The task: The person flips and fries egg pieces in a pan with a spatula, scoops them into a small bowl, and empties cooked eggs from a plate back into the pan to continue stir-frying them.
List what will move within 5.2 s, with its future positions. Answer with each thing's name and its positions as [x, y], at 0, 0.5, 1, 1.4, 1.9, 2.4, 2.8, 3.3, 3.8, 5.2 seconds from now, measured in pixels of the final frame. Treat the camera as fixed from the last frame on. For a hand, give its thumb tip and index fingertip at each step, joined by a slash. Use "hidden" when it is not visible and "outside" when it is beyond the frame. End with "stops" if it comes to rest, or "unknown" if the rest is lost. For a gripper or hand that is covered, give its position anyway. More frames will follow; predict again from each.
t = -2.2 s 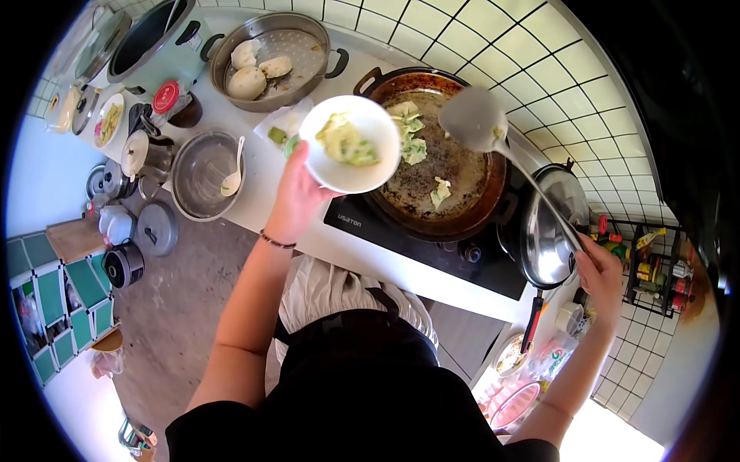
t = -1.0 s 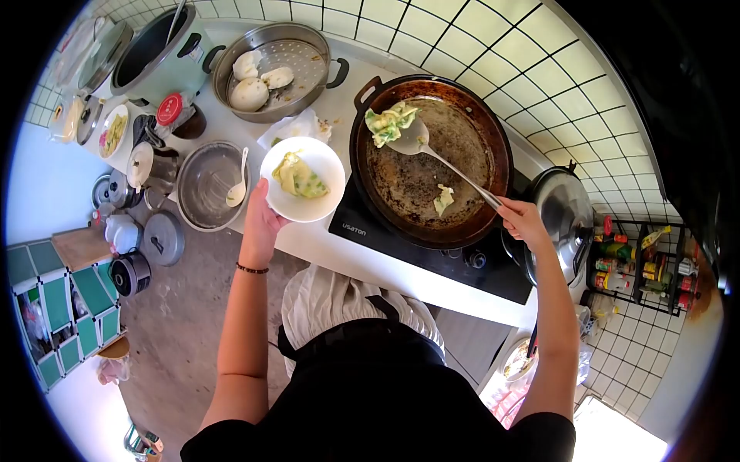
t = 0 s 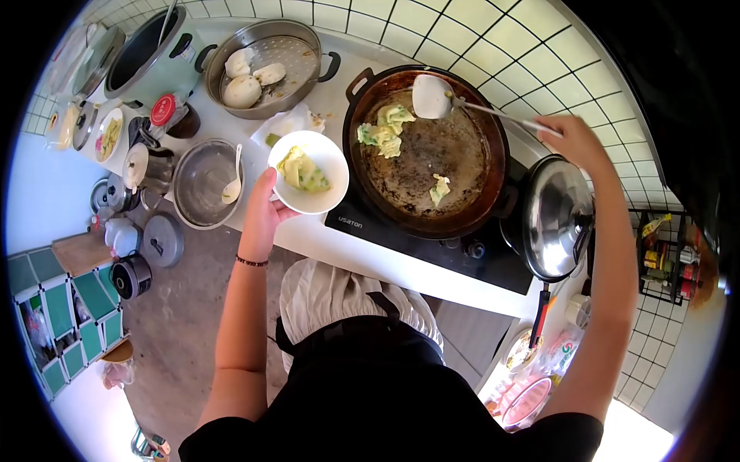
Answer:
small white bowl: [308, 172] [286, 201] [282, 195] [299, 161] [309, 137] [314, 135] [287, 148] [294, 179] [304, 196] [274, 203]
long metal spatula: [472, 106] [433, 117] [424, 139] [424, 138] [423, 144] [392, 121] [394, 105] [510, 184] [435, 167] [460, 194]
large clump of fried egg: [385, 129] [368, 139] [365, 136] [368, 134] [363, 134] [317, 118] [296, 146] [294, 181] [304, 198] [275, 209]
small piece of fried egg: [439, 188] [439, 188] [439, 188] [439, 188] [439, 188] [439, 188] [439, 188] [439, 188] [376, 183] hidden
left hand: [268, 169]/[288, 165] [254, 201]/[271, 193] [248, 196]/[268, 188] [267, 156]/[277, 158] [291, 126]/[296, 132] [297, 122]/[302, 128] [254, 150]/[274, 145] [257, 179]/[277, 170] [279, 194]/[286, 186] [244, 206]/[264, 198]
right hand: [543, 135]/[537, 119] [515, 113]/[507, 107] [496, 161]/[495, 154] [492, 159]/[498, 158] [492, 162]/[499, 161] [485, 151]/[489, 137] [520, 154]/[522, 129] [575, 200]/[579, 194] [514, 165]/[518, 157] [499, 267]/[500, 267]

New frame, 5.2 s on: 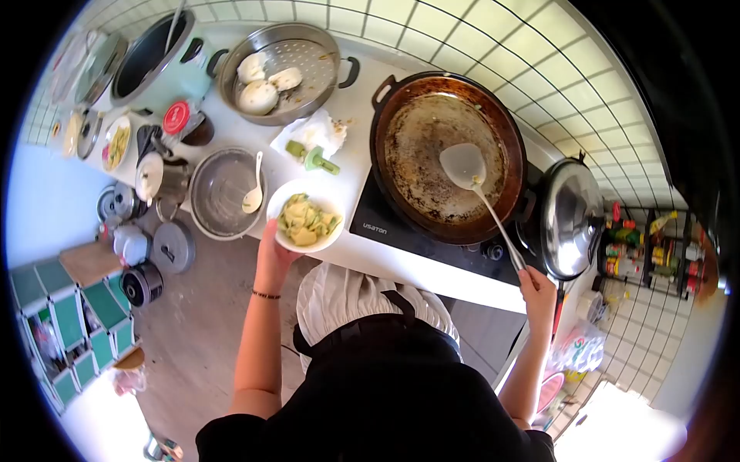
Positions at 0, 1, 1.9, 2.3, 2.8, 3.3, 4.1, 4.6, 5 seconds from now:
small white bowl: [306, 215] [420, 306] [510, 394] stops
long metal spatula: [484, 201] [520, 271] [523, 401] [525, 403] [535, 388] [530, 330] [489, 222] [404, 223] [359, 199]
large clump of fried egg: [305, 219] [432, 310] [512, 397] [515, 392] [520, 400] hidden hidden hidden hidden
left hand: [273, 218]/[291, 208] [397, 289]/[402, 274] [511, 387]/[506, 386] [517, 381]/[512, 379] [512, 386]/[505, 386] [463, 384]/[469, 378] [294, 296]/[306, 298] [372, 316]/[375, 317] [339, 307]/[348, 301]
right hand: [522, 271]/[522, 270] [503, 354]/[507, 347] [486, 443]/[492, 436] [487, 444]/[494, 438] [493, 432]/[499, 426] [494, 389]/[496, 378] [453, 305]/[436, 307] [372, 325]/[357, 331] [323, 315]/[320, 310]

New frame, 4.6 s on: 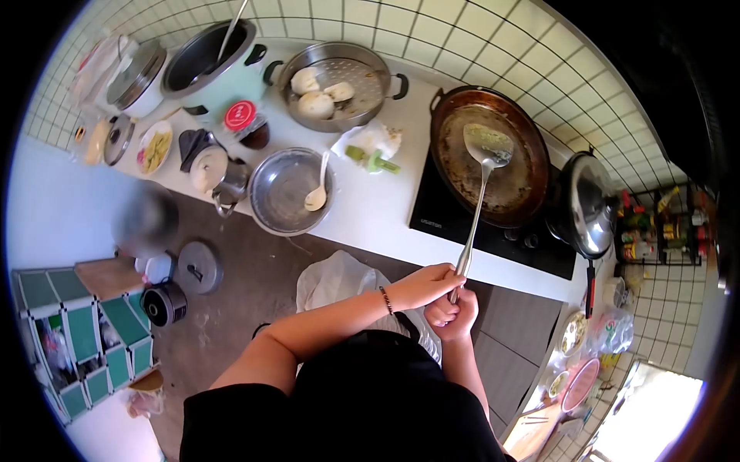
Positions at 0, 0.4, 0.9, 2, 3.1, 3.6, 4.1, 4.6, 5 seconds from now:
long metal spatula: [482, 193] [449, 173] [390, 169] [338, 132] [415, 166] [435, 168] [413, 160] [467, 188] [498, 199]
left hand: [460, 280]/[458, 285] [435, 270]/[439, 268] [402, 256]/[413, 251] [355, 207]/[356, 217] [414, 233]/[414, 233] [428, 241]/[427, 244] [409, 253]/[412, 253] [463, 259]/[456, 261] [496, 261]/[485, 266]
right hand: [463, 287]/[451, 293] [418, 282]/[416, 277] [397, 263]/[390, 263] unknown

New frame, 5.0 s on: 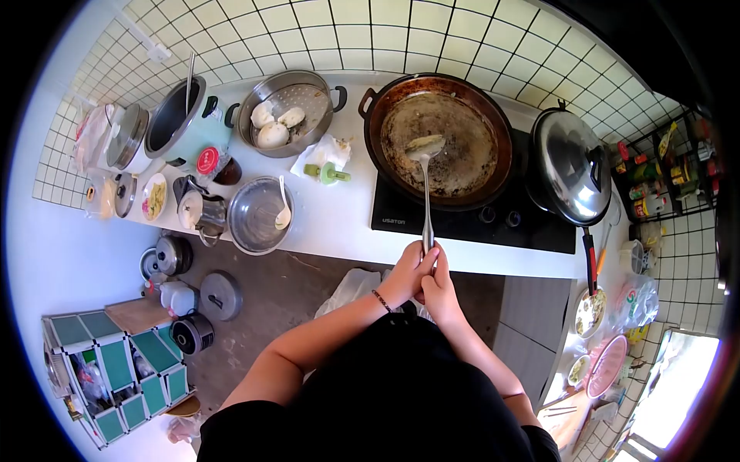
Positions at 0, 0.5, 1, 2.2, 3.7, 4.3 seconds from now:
long metal spatula: [425, 182] [465, 147] [465, 122] [483, 181] [414, 185] [342, 187]
left hand: [435, 248]/[430, 256] [405, 256]/[415, 251] [334, 282]/[343, 276] [350, 268]/[360, 267] [340, 268]/[349, 272] [299, 284]/[307, 284]
right hand: [424, 277]/[433, 245] [481, 202]/[479, 191] [474, 147]/[468, 146] [512, 247]/[505, 235] [402, 276]/[398, 288] [351, 284]/[344, 283]

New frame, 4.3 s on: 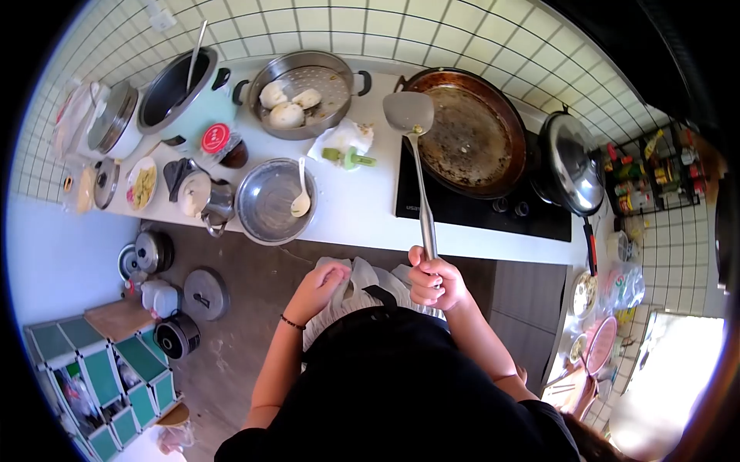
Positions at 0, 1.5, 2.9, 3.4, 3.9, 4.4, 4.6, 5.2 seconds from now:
long metal spatula: [417, 165] [387, 201] [329, 246] [336, 257] [319, 263] [307, 227] [322, 183] [334, 142]
left hand: [341, 272]/[348, 272] [372, 307]/[366, 299] [368, 319]/[362, 308] [366, 322]/[362, 311] [359, 327]/[357, 315] [304, 289]/[307, 283] [277, 264]/[286, 260] [271, 231]/[279, 232]
right hand: [425, 265]/[419, 264] [421, 305]/[394, 313] [386, 326]/[366, 337] [385, 321]/[365, 335] [371, 324]/[356, 339] [365, 322]/[346, 325] [376, 295]/[357, 294] [389, 252]/[370, 242]

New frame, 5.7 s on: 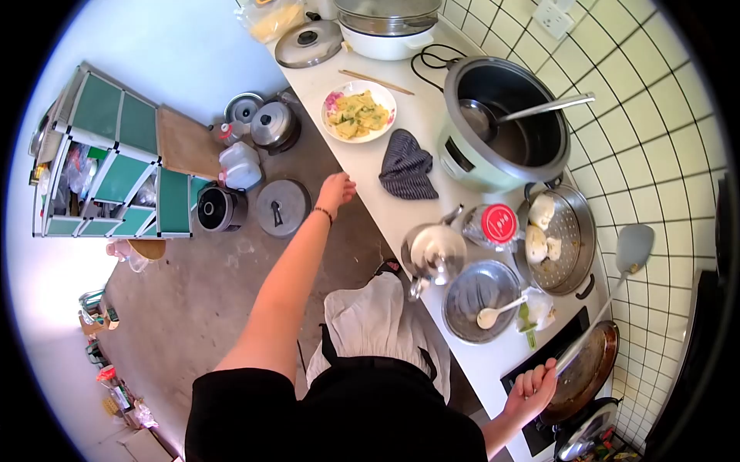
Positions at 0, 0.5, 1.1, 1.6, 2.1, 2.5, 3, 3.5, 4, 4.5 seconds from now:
long metal spatula: [608, 300] [600, 267] [621, 289] [581, 423] [530, 427] [544, 425] [542, 424] [532, 424] [548, 425] [549, 429]
pink floral plate of eggs: [358, 112] [356, 111] [399, 144] [564, 362] [565, 402] [570, 401] [575, 394] [585, 377] [589, 366] [589, 367]
left hand: [346, 174]/[350, 179] [344, 135]/[349, 138] [316, 142]/[332, 141] [529, 337]/[529, 333] [547, 374]/[543, 373] [554, 374]/[550, 372] [558, 366]/[553, 364] [567, 352]/[562, 351] [567, 343]/[565, 340] [566, 344]/[565, 340]
right hand: [555, 373]/[550, 365] [539, 363]/[531, 355] [548, 404]/[553, 378] outside outside outside outside outside outside outside

